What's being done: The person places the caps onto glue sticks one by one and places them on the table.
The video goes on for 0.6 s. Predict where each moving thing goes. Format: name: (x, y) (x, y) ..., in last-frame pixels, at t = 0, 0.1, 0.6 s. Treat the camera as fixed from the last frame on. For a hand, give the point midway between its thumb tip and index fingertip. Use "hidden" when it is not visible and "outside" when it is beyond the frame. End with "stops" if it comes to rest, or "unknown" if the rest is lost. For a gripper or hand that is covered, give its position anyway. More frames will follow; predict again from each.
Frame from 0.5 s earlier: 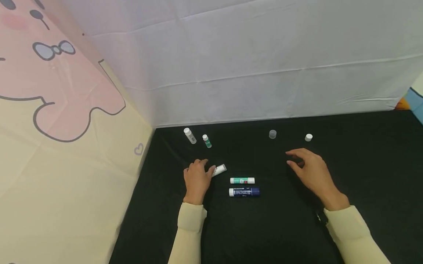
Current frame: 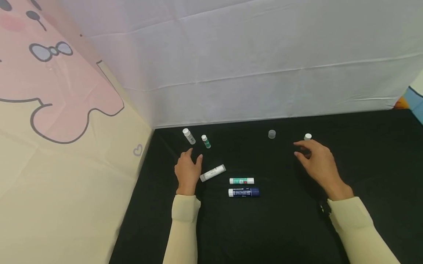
left hand: (196, 152) (194, 150) (190, 145)
right hand: (295, 149) (296, 148) (304, 143)

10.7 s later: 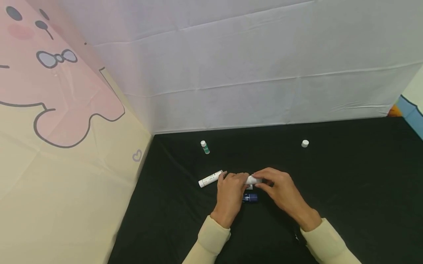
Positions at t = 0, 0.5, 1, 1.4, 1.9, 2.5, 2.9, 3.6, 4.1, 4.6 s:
white glue stick: (247, 180) (252, 180) (263, 174) (272, 176) (274, 180) (274, 184) (271, 183) stops
clear plastic cap: (258, 180) (263, 181) (273, 177) (282, 179) (284, 184) (283, 189) stops
left hand: (248, 181) (252, 182) (261, 173) (268, 173) (271, 177) (270, 183) (270, 182) (236, 159) (202, 150) (200, 148)
right hand: (255, 181) (259, 182) (270, 178) (279, 179) (285, 175) (293, 166) (297, 160) (303, 149) (304, 144) (303, 142)

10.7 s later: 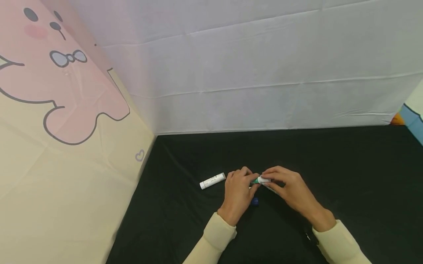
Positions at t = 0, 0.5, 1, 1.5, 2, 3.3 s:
small green glue stick: (255, 180) (256, 181) (257, 181) (259, 181) (258, 180) (242, 168)
small white cap: (266, 180) (266, 180) (266, 181) (266, 182) (267, 182) (249, 168)
left hand: (259, 180) (260, 181) (260, 183) (258, 183) (259, 181) (243, 170)
right hand: (263, 182) (265, 183) (265, 184) (265, 184) (266, 183) (276, 176)

